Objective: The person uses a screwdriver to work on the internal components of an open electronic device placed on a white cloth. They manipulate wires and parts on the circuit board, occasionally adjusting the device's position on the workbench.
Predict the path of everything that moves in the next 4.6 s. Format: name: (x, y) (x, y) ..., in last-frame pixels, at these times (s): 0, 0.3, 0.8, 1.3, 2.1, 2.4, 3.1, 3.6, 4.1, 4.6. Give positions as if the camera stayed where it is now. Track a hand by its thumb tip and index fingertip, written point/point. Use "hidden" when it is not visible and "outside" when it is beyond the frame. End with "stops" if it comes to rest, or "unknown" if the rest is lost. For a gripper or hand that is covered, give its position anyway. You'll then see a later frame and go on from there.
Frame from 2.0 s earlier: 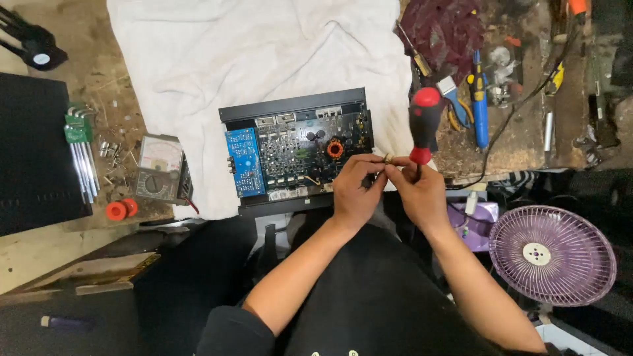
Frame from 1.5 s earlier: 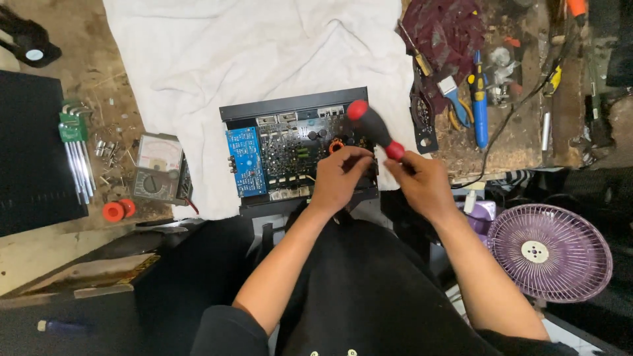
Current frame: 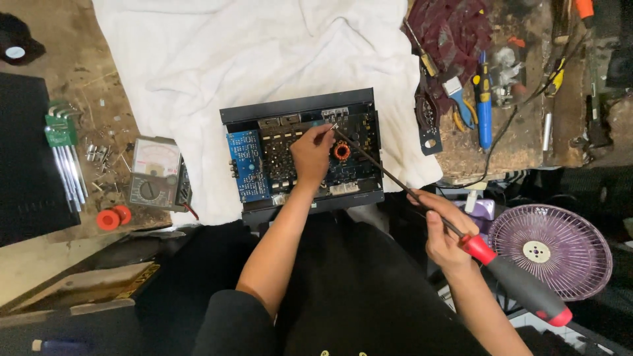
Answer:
long screwdriver with red and black handle: (473, 244) (468, 234) (436, 227) (425, 230) (412, 195) (409, 186) (400, 191) (389, 186) (396, 186) (395, 196)
small metal clamp with screw: (333, 127) (330, 126) (328, 114) (328, 112) (330, 112) (329, 113) (328, 113) (321, 113) hidden hidden
left hand: (331, 133)/(330, 126) (330, 129)/(330, 125) (331, 118)/(328, 117) (328, 116)/(327, 116) (325, 115)/(325, 117) (323, 116)/(323, 117) (323, 116)/(324, 118) (345, 133)/(345, 123) (323, 121)/(324, 117) (323, 121)/(322, 119)
right hand: (432, 205)/(420, 199) (425, 199)/(417, 193) (399, 192)/(393, 181) (390, 197)/(385, 183) (368, 166)/(365, 151) (366, 153)/(371, 149) (361, 160)/(362, 153) (354, 171)/(363, 132) (436, 258)/(408, 221) (418, 249)/(410, 197)

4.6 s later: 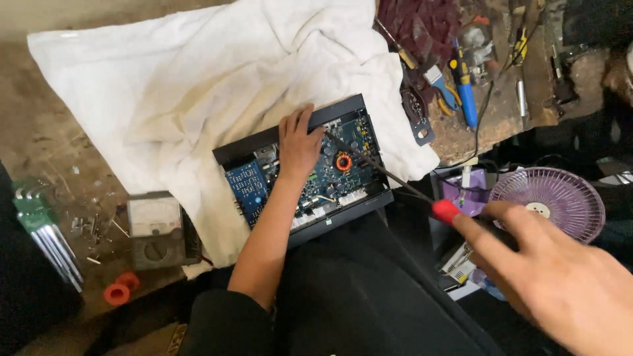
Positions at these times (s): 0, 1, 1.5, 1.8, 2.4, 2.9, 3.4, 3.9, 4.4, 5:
long screwdriver with red and black handle: (444, 211) (452, 213) (527, 207) (466, 201) (476, 217) (461, 208) (472, 229) (436, 202) (455, 206) (443, 192)
left hand: (324, 135)/(323, 133) (326, 132)/(323, 131) (319, 122)/(313, 103) (325, 131)/(325, 129) (320, 124)/(314, 108) (325, 131)/(320, 133) (320, 126)/(315, 112) (321, 125)/(316, 120) (323, 123)/(318, 127) (330, 141)/(323, 128)
right hand: (482, 260)/(460, 209) (485, 262)/(455, 213) (547, 237)/(533, 213) (505, 243)/(477, 196) (502, 259)/(480, 213) (500, 258)/(462, 210) (505, 253)/(487, 224) (478, 237)/(437, 197) (491, 212)/(475, 198) (508, 211)/(492, 194)

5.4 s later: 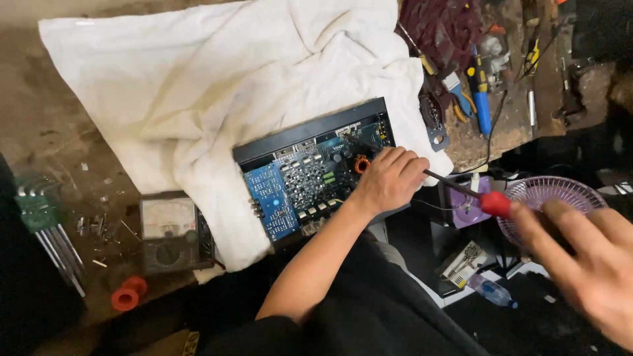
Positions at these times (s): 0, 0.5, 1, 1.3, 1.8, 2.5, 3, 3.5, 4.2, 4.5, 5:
long screwdriver with red and black handle: (493, 203) (507, 228) (478, 208) (481, 204) (488, 205) (505, 201) (502, 231) (496, 212) (506, 205) (504, 216) (513, 205)
open black amplifier with circuit board: (316, 173) (316, 173) (316, 173) (347, 162) (342, 165) (333, 168) (326, 176) (324, 180) (323, 181) (325, 179) (326, 174)
left hand: (426, 173)/(425, 167) (425, 178)/(414, 166) (414, 172)/(409, 157) (342, 140)/(343, 136) (346, 137)/(339, 137) (342, 139)/(339, 136) (328, 152)/(343, 135) (332, 152)/(339, 140) (327, 151)/(342, 135) (331, 153)/(342, 138) (326, 150)/(343, 135)
right hand: (540, 242)/(513, 203) (550, 283)/(532, 235) (515, 247)/(492, 201) (480, 242)/(478, 219) (486, 252)/(486, 230) (507, 251)/(499, 201) (523, 268)/(515, 209) (536, 253)/(496, 211) (546, 220)/(532, 190) (532, 251)/(511, 206) (521, 232)/(516, 184)

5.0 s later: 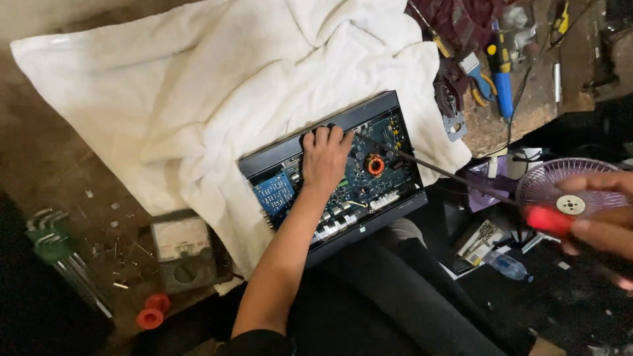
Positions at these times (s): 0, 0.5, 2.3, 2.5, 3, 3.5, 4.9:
long screwdriver with red and black handle: (539, 218) (549, 268) (459, 254) (463, 257) (469, 233) (461, 159) (453, 151)
small yellow and black screwdriver: (501, 54) (501, 54) (501, 54) (501, 54) (501, 54) (501, 54) (417, 172)
small metal clamp with screw: hidden hidden hidden hidden (300, 246) (352, 275) (270, 255)
left hand: (332, 154)/(348, 137) (352, 146)/(350, 147) (108, 284)/(112, 282) (93, 294)/(90, 293) (304, 256)/(301, 254) (356, 285)/(345, 275) (270, 243)/(265, 238)
right hand: (548, 248)/(542, 194) (563, 299)/(548, 257) (450, 255)/(456, 250) (457, 260)/(460, 253) (467, 243)/(472, 232) (469, 176)/(471, 155) (416, 176)/(419, 165)

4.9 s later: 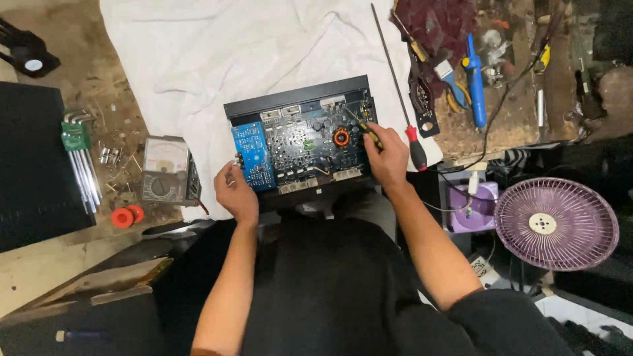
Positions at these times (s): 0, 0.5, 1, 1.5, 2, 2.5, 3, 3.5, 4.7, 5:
small yellow and black screwdriver: (367, 132) (361, 126) (357, 121) (356, 122) (358, 114) (356, 120) (357, 121) (356, 127) stops
right hand: (366, 135)/(369, 123) (362, 130)/(361, 122) (359, 127)/(359, 118) (356, 129)/(357, 120) (356, 118)/(359, 113) (355, 127)/(358, 119) (357, 130)/(359, 121) (357, 136)/(358, 126) stops

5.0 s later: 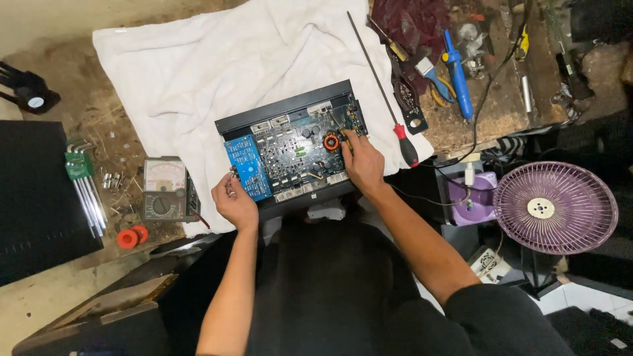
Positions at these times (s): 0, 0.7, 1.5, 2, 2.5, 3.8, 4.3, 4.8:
long screwdriver with red and black handle: (397, 125) (397, 125) (397, 125) (397, 125) (397, 125) (397, 125) (403, 128) (463, 173)
small yellow and black screwdriver: (343, 134) (343, 134) (342, 137) (342, 141) (344, 133) (417, 84) hidden hidden
small metal clamp with screw: (230, 190) (231, 188) (229, 189) (230, 188) (229, 188) (230, 195) (275, 197) (329, 146)
left hand: (233, 181)/(230, 176) (234, 180)/(230, 176) (234, 180)/(230, 175) (234, 181)/(230, 176) (234, 181)/(230, 176) (233, 181)/(229, 177) (278, 185)/(272, 182) (335, 150)/(326, 147)
right hand: (344, 143)/(344, 132) (343, 144)/(345, 133) (342, 146)/(343, 135) (339, 149)/(342, 137) (343, 140)/(344, 131) (414, 90)/(420, 78) (403, 148)/(411, 130) (464, 193)/(456, 178)

